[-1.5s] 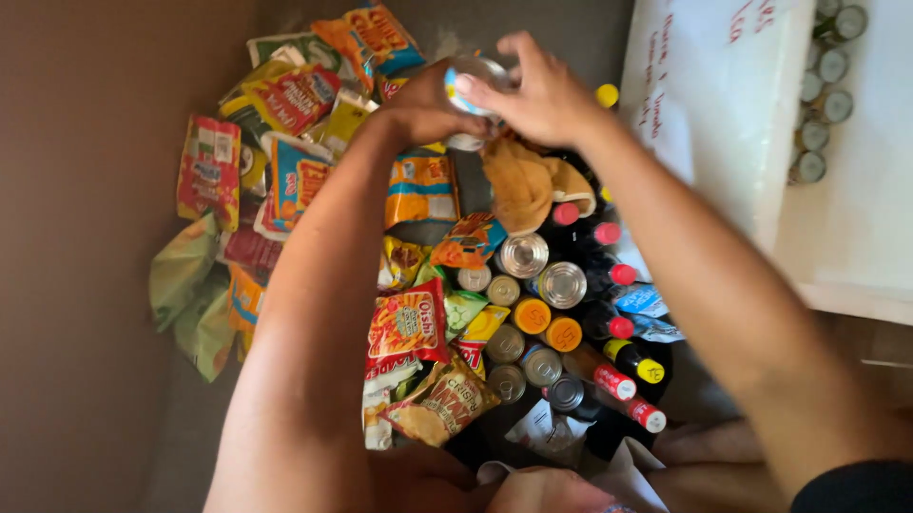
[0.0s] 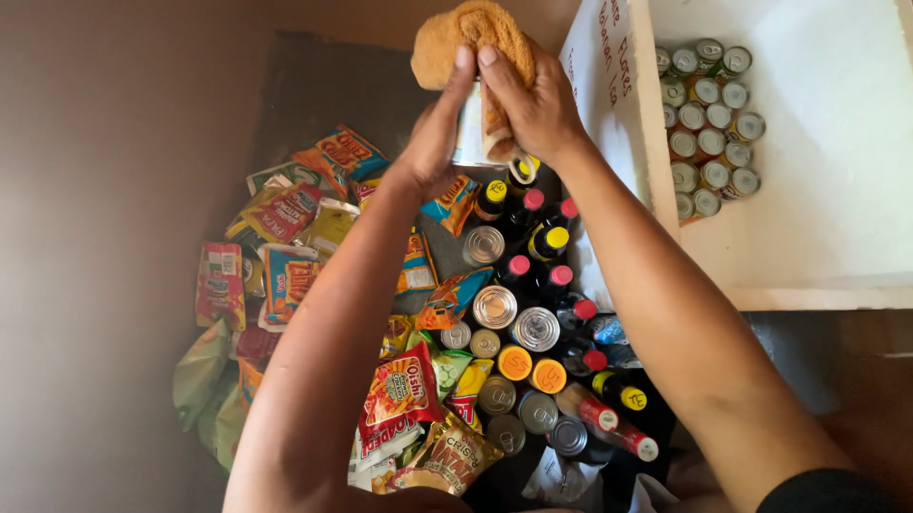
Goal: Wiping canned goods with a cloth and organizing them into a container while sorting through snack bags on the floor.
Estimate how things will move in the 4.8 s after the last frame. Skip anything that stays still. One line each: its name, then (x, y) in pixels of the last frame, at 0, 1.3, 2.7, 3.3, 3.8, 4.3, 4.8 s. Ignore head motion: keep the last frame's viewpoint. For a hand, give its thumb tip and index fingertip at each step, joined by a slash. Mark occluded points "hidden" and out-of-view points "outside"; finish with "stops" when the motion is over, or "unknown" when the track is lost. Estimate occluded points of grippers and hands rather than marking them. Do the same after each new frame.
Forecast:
orange cloth: (474, 51) (502, 40) (556, 96) (571, 95) (539, 100) (533, 74) (573, 55)
small white and light blue can: (474, 128) (488, 128) (497, 110) (518, 130) (512, 165) (503, 150) (526, 140)
left hand: (463, 56)/(510, 85) (477, 66)/(515, 86) (466, 81)/(501, 69) (497, 88)/(520, 91) (540, 137)/(530, 127) (518, 111)/(520, 116) (512, 84)/(536, 96)
right hand: (496, 59)/(479, 56) (510, 40)/(501, 56) (513, 157)/(569, 110) (550, 131)/(554, 114) (560, 96)/(544, 107) (549, 64)/(530, 76) (580, 56)/(562, 70)

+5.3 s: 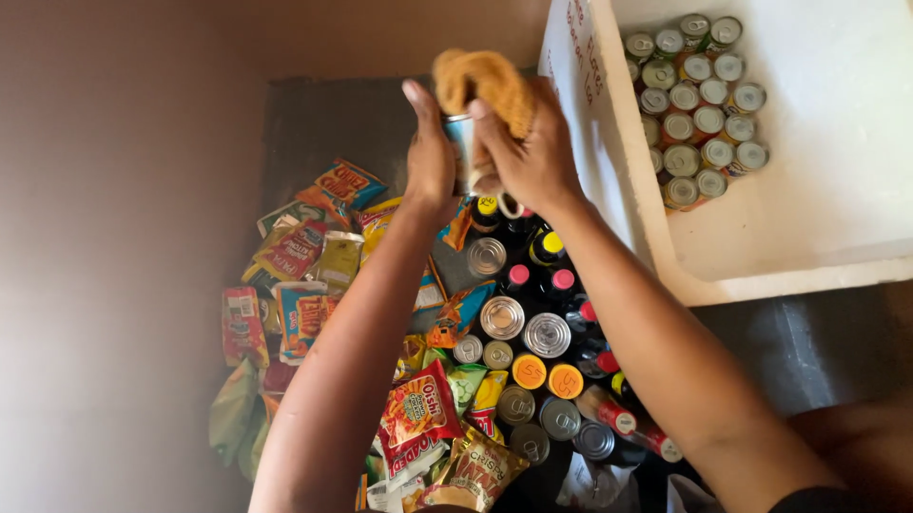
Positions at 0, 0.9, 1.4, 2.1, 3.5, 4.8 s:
orange cloth: (488, 91) (516, 121) (483, 89) (506, 121) hidden (512, 253)
small white and light blue can: (468, 151) (461, 135) (471, 175) (460, 176) (768, 122) (745, 171)
left hand: (415, 87)/(467, 101) (408, 66)/(460, 85) (436, 83)/(462, 81) (440, 126)/(462, 126) (778, 138)/(768, 74) (733, 177)/(738, 161)
right hand: (476, 107)/(487, 92) (485, 180)/(521, 119) (495, 91)/(490, 97) (511, 114)/(526, 116) (775, 177)/(793, 133) (718, 221)/(734, 190)

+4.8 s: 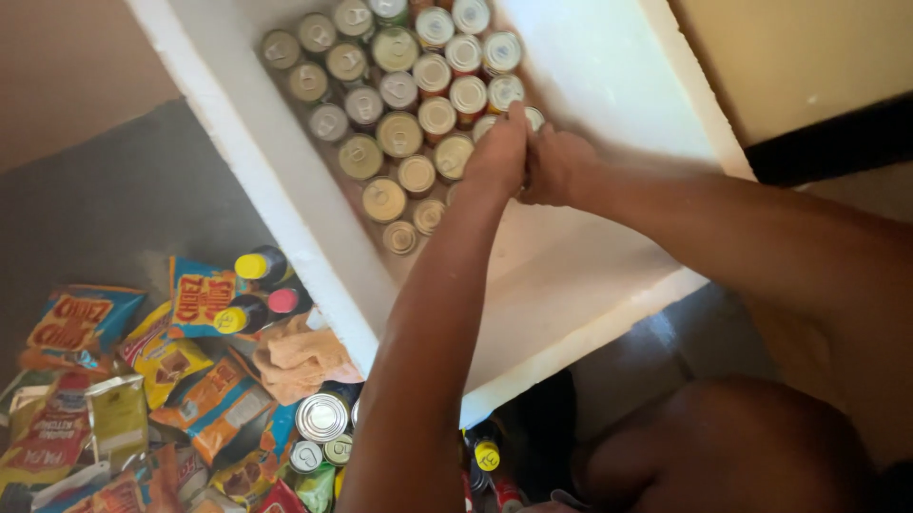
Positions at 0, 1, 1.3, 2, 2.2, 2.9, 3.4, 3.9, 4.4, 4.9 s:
orange cloth: (302, 362) (302, 362) (302, 362) (302, 362) (302, 362) (302, 362) (269, 364) outside (31, 423) (10, 464)
small white and light blue can: (528, 125) (508, 177) stops
small white and light blue can: hidden hidden hidden hidden (211, 415) outside outside (4, 397) outside outside
left hand: (518, 138)/(516, 118) (155, 329)/(162, 321) (204, 360)/(210, 351) (230, 376)/(238, 347) (230, 391)/(217, 332) (146, 394)/(89, 342) outside (35, 304)/(87, 261) (14, 340)/(103, 292) (23, 338)/(115, 290)
right hand: (518, 196)/(526, 150) (198, 396)/(189, 374) (266, 357)/(269, 349) (279, 330)/(278, 318) (270, 364)/(240, 341) (19, 449)/outside (280, 337)/(287, 323) (21, 443)/(28, 375) (17, 349)/(50, 315) outside/(3, 343)

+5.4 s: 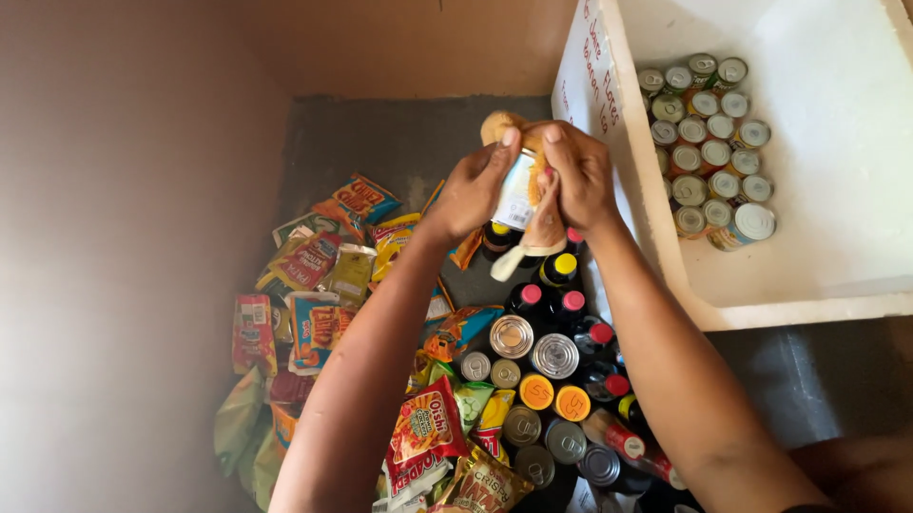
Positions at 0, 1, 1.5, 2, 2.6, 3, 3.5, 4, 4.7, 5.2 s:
orange cloth: (536, 185) (527, 181) (520, 157) (516, 203) (497, 226) (494, 234) (518, 210) (559, 141) (526, 176) (502, 208)
small white and light blue can: (516, 190) (509, 174) (488, 143) (498, 151) (471, 133) (470, 143) (501, 147) (487, 138) (499, 143) (488, 161)
left hand: (516, 143)/(524, 167) (493, 138)/(507, 148) (494, 122)/(509, 128) (478, 117)/(472, 103) (512, 132)/(455, 104) (507, 139)/(462, 110) (528, 164)/(499, 121) (517, 134)/(473, 111) (496, 133)/(482, 116) (455, 124)/(479, 133)
right hand: (553, 133)/(528, 142) (537, 142)/(530, 134) (534, 152)/(535, 127) (534, 167)/(537, 132) (534, 172)/(501, 162) (525, 173)/(491, 165) (558, 142)/(515, 144) (530, 156)/(533, 124) (547, 152)/(531, 136) (521, 163)/(515, 137)

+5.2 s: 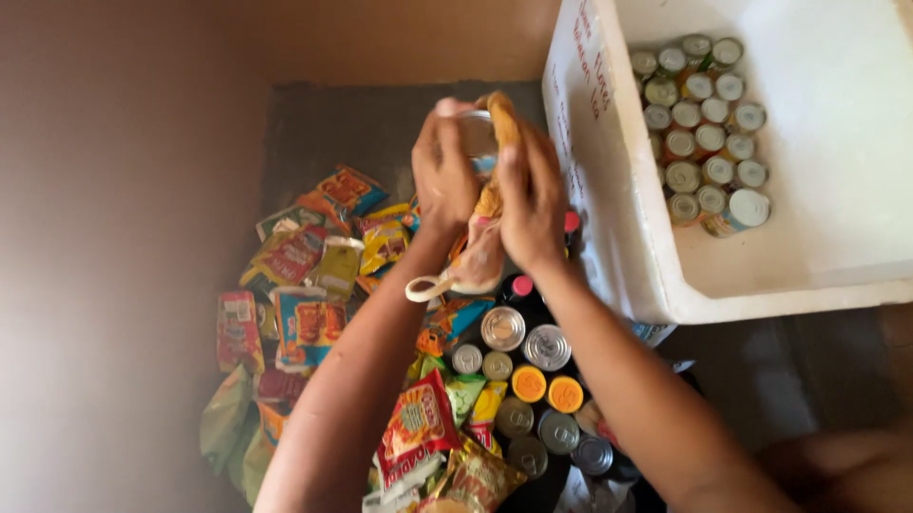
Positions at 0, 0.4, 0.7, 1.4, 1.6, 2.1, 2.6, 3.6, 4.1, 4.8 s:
orange cloth: (492, 192) (497, 198) (486, 183) (477, 279) (464, 258) (464, 258) (464, 258) (464, 258) (464, 258) (451, 250)
small white and light blue can: (476, 143) (477, 149) (468, 151) (462, 169) (520, 144) (818, 141) (722, 255) (607, 259) hidden hidden
left hand: (440, 104)/(467, 113) (460, 123)/(467, 118) (427, 119)/(443, 114) (435, 124)/(459, 120) (497, 94)/(518, 85) (835, 139)/(811, 90) (719, 205)/(725, 201) (681, 167)/(687, 159) (524, 154)/(530, 133) (449, 222)/(461, 211)
right hand: (511, 144)/(504, 116) (495, 110)/(487, 113) (490, 121)/(487, 123) (475, 274)/(492, 248) (568, 211)/(579, 102) (796, 194)/(821, 114) (741, 279)/(722, 223) (617, 277)/(591, 229) (655, 241)/(642, 213) (470, 258)/(442, 152)

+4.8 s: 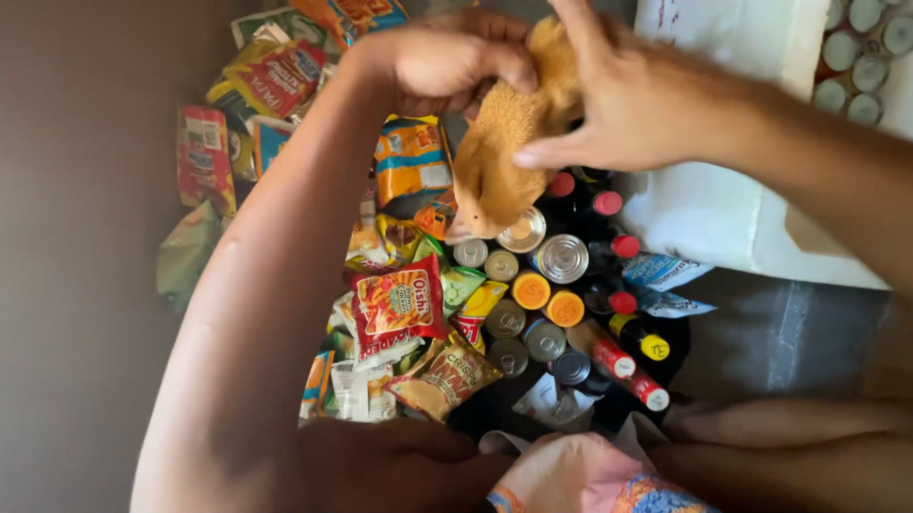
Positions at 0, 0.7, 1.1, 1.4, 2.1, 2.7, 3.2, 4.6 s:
orange cloth: (514, 135) (503, 126) (514, 138) (501, 169) (505, 139) outside outside outside
tall blue can with yellow rim: (521, 229) (525, 235) (509, 203) (489, 71) outside outside outside outside
left hand: (525, 97)/(540, 89) (505, 266)/(525, 206) (497, 236)/(512, 177) (504, 51)/(496, 3) outside outside outside outside
right hand: (540, 151)/outside (526, 132)/(515, 65) (506, 131)/(513, 92) outside/(469, 10) (513, 135)/(518, 114) outside outside outside

